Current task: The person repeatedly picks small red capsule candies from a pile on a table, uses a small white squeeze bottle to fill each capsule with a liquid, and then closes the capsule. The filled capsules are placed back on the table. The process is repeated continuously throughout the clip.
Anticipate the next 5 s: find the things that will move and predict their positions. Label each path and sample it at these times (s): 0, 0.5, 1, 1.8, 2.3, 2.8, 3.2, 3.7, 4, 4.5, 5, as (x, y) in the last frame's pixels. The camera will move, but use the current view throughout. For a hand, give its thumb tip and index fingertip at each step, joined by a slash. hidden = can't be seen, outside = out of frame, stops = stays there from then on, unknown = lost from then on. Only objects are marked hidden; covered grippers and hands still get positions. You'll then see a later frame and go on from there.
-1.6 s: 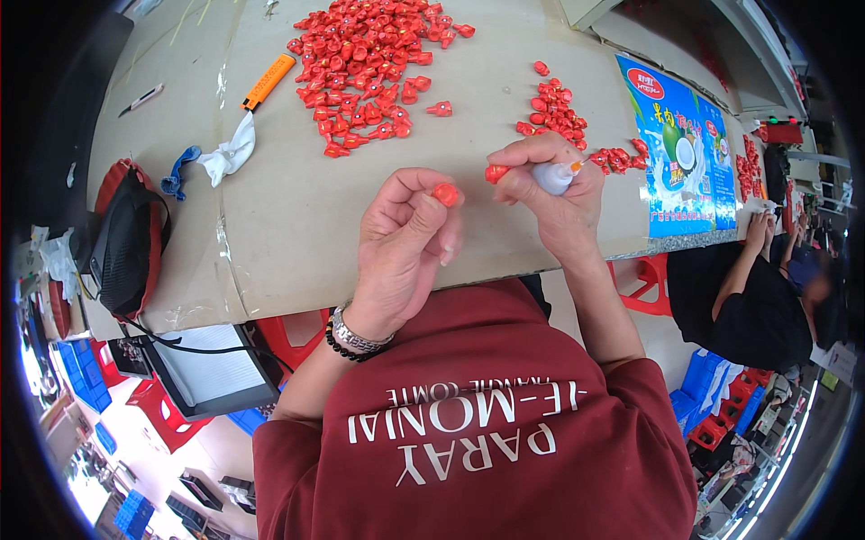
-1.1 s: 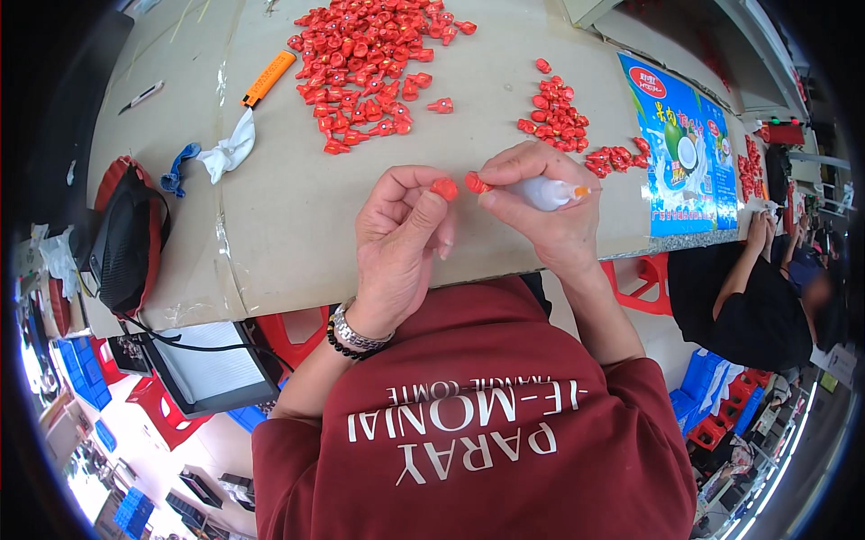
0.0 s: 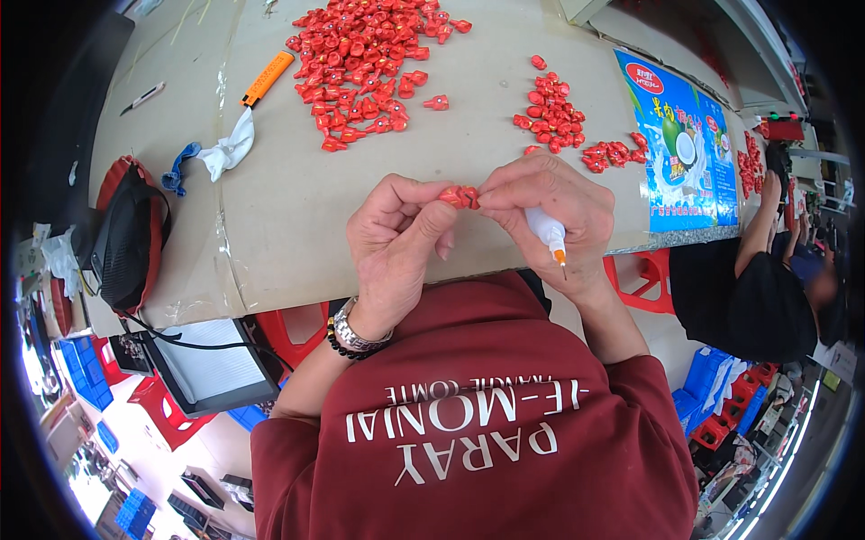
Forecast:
white squeeze bottle with orange needle tip: (545, 225) (542, 239) (534, 251) (544, 222) (542, 227) (560, 241) (576, 254) (547, 210) (537, 196) (538, 203) (572, 191)
red cone-shaped capsule piece: (451, 197) (454, 199) (455, 201) (459, 202) (461, 211) (470, 222) (483, 226) (463, 190) (463, 199) (460, 208) (486, 192)
red rounded capsule piece: (469, 197) (469, 201) (466, 204) (480, 208) (478, 216) (489, 224) (498, 227) (481, 197) (476, 196) (475, 206) (504, 190)
left hand: (445, 204)/(445, 195) (450, 208)/(448, 196) (451, 209)/(450, 199) (454, 211)/(453, 205) (460, 220)/(454, 214) (472, 230)/(452, 231) (489, 237)/(461, 245) (457, 197)/(452, 186) (447, 188)/(456, 192) (464, 214)/(461, 208) (489, 197)/(483, 196)
right hand: (487, 207)/(497, 197) (495, 210)/(494, 198) (488, 211)/(487, 203) (489, 208)/(499, 182) (486, 212)/(495, 190) (491, 220)/(511, 210) (500, 231)/(540, 230) (486, 200)/(499, 184) (480, 196)/(488, 182) (475, 209)/(489, 197) (528, 185)/(532, 165)

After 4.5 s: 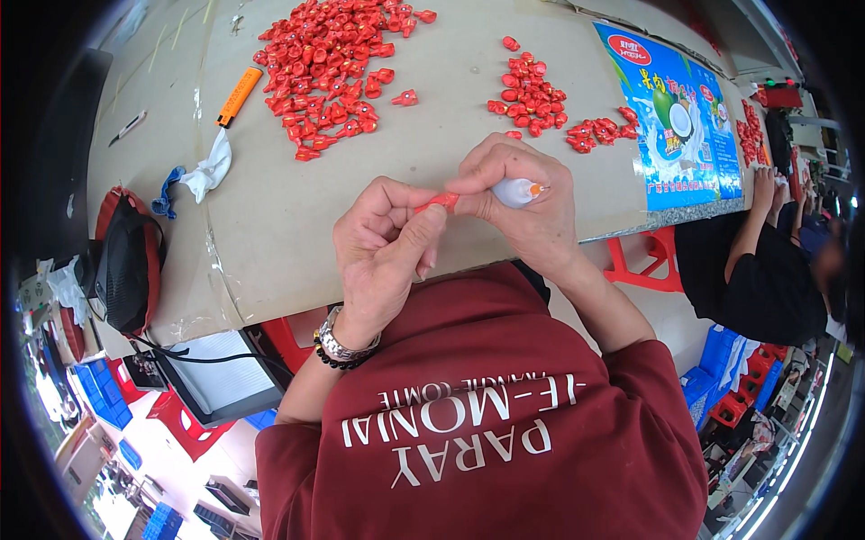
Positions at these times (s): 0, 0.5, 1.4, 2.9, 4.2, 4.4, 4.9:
white squeeze bottle with orange needle tip: (515, 192) (553, 176) (652, 212) (567, 243) (555, 236) (559, 235) (568, 210)
red cone-shaped capsule piece: (432, 205) (460, 185) hidden hidden hidden hidden hidden
red rounded capsule piece: (449, 201) (479, 182) hidden hidden hidden hidden hidden
left hand: (437, 211)/(435, 205) (463, 190)/(458, 190) (570, 155)/(582, 139) (503, 221)/(503, 214) (488, 217)/(481, 219) (495, 219)/(491, 214) (504, 229)/(469, 193)
right hand: (449, 204)/(461, 190) (504, 174)/(506, 152) (614, 188)/(644, 166) (518, 218)/(548, 194) (505, 220)/(510, 204) (508, 215)/(541, 187) (509, 219)/(541, 167)

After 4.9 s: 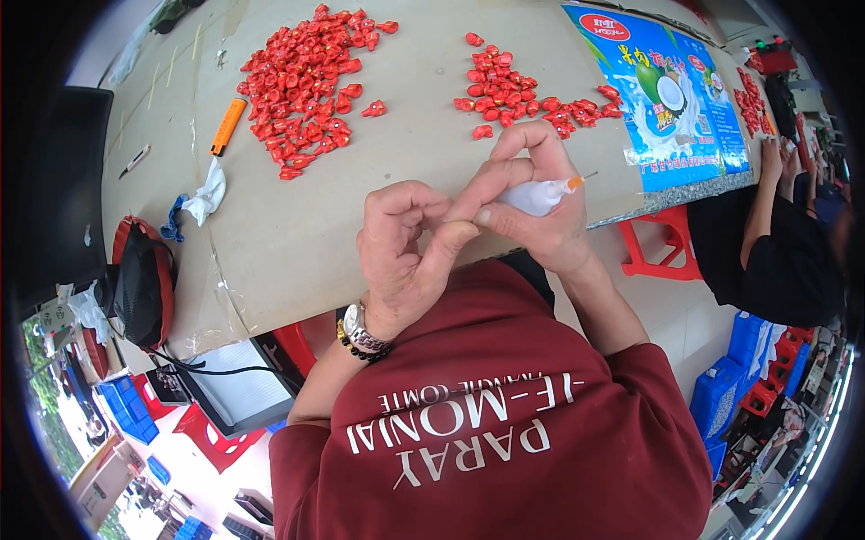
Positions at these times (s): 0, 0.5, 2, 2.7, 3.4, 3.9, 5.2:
white squeeze bottle with orange needle tip: (537, 197) (529, 192) (521, 186) (521, 178) (522, 186) (526, 182) (532, 186)
left hand: (470, 224)/(429, 193) (486, 246)/(439, 213) (480, 241)/(456, 224) (481, 241)/(458, 229) (476, 234)/(457, 232) (474, 239)/(450, 231) (480, 228)/(466, 216)
right hand: (476, 214)/(501, 156) (473, 222)/(494, 160) (468, 220)/(482, 161) (473, 214)/(482, 149) (469, 219)/(488, 158) (484, 216)/(498, 153) (481, 219)/(501, 158)

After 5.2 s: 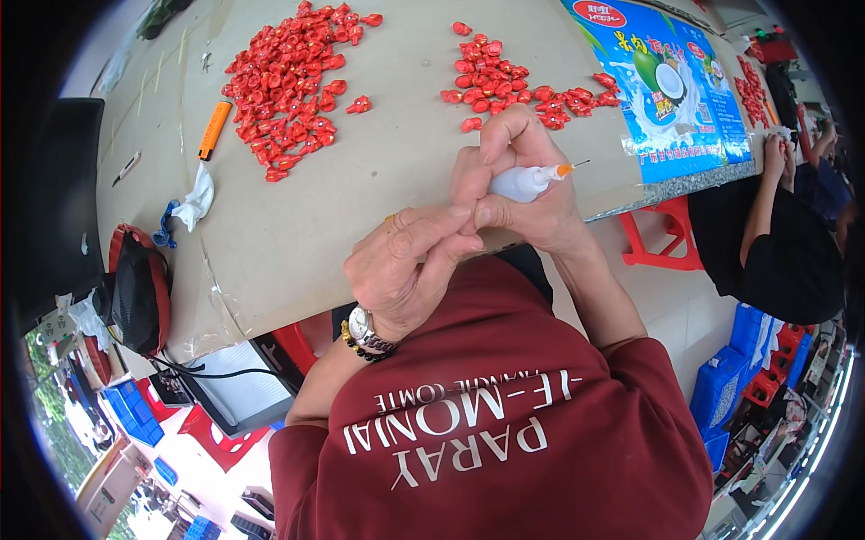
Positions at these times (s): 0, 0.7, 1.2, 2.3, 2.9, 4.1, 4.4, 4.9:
white squeeze bottle with orange needle tip: (523, 182) (525, 182) (517, 175) (539, 208) (526, 221) (542, 190) (607, 180) (598, 158)
small pile of assembled red capsules: (572, 103) (572, 103) (572, 103) (572, 103) (572, 103) (572, 103) (572, 103) (594, 92)
left hand: (469, 227)/(454, 214) (475, 232)/(455, 222) (479, 238)/(457, 233) (441, 208)/(438, 179) (432, 202)/(436, 177) (391, 185)/(393, 195) (440, 195)/(420, 188) (512, 133)/(517, 55)
right hand: (470, 218)/(489, 153) (472, 218)/(491, 152) (483, 215)/(485, 152) (476, 203)/(503, 181) (470, 209)/(482, 206) (494, 185)/(511, 168) (561, 160)/(580, 151) (560, 139)/(584, 110)

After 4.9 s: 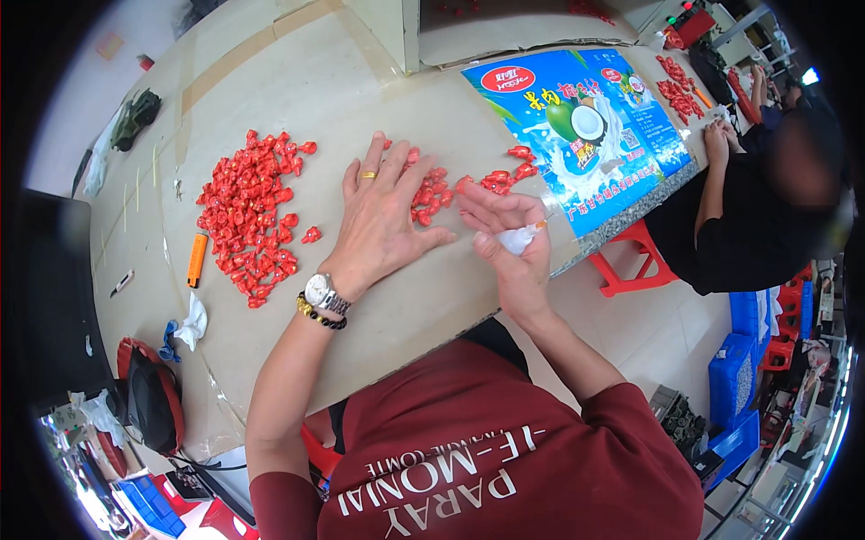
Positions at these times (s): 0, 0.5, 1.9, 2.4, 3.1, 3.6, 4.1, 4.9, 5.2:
white squeeze bottle with orange needle tip: (518, 239) (525, 216) (518, 242) (425, 268) (422, 281) (424, 329) (409, 329) (411, 337) (416, 338)
red cone-shaped capsule piece: (312, 235) (312, 235) (314, 232) (317, 293) (332, 321) (345, 323) (348, 324) (346, 328) (343, 330)
small pile of red rounded pieces: (422, 189) (428, 194) (357, 259) stops
small pile of assembled red capsules: (504, 175) (520, 160) (504, 170) stops
left hand: (443, 233)/(432, 160) (446, 206)/(449, 177) (318, 240)/(307, 227) (322, 297)/(316, 281) (306, 319)/(327, 304) (329, 326)/(348, 313) (336, 327)/(352, 310) (334, 331)/(346, 316) (334, 334)/(341, 317)
right hand: (479, 234)/(498, 197) (485, 214)/(510, 173) (475, 232)/(495, 203) (410, 289)/(405, 243) (414, 308)/(438, 254) (412, 349)/(435, 309) (399, 350)/(416, 312) (399, 360)/(419, 322) (399, 359)/(420, 322)

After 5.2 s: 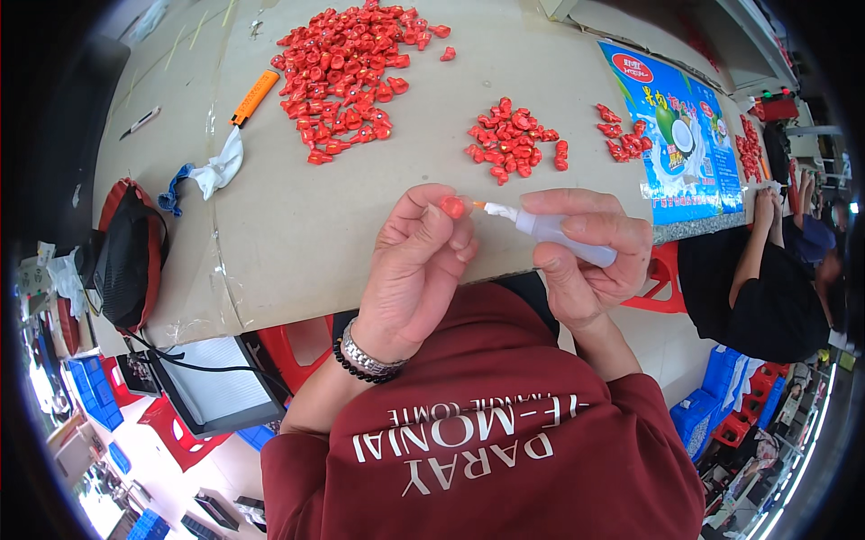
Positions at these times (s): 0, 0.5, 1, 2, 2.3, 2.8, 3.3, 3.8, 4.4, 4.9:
white squeeze bottle with orange needle tip: (565, 235) (560, 234) (565, 241) (561, 235) (560, 232) (610, 153) (538, 168) (488, 149) (547, 172) (537, 197)
red cone-shaped capsule piece: (451, 207) (445, 203) (446, 205) (446, 195) (443, 197) (428, 189) (390, 186) (412, 197) (436, 198) (451, 200)
red rounded capsule piece: hidden hidden hidden hidden hidden hidden hidden hidden (485, 178) (470, 194)
left hand: (436, 208)/(448, 194) (434, 212)/(436, 187) (433, 204)/(446, 188) (434, 192)/(443, 178) (433, 194)/(443, 181) (415, 188)/(429, 179) (367, 183)/(394, 175) (392, 197)/(413, 191) (421, 204)/(432, 192) (435, 205)/(447, 199)
right hand: (530, 255)/(578, 218) (527, 254)/(574, 217) (538, 270)/(582, 230) (527, 262)/(575, 219) (530, 257)/(573, 216) (586, 163)/(610, 130) (505, 173)/(514, 162) (486, 153)/(488, 139) (487, 182)/(499, 166) (471, 206)/(488, 189)

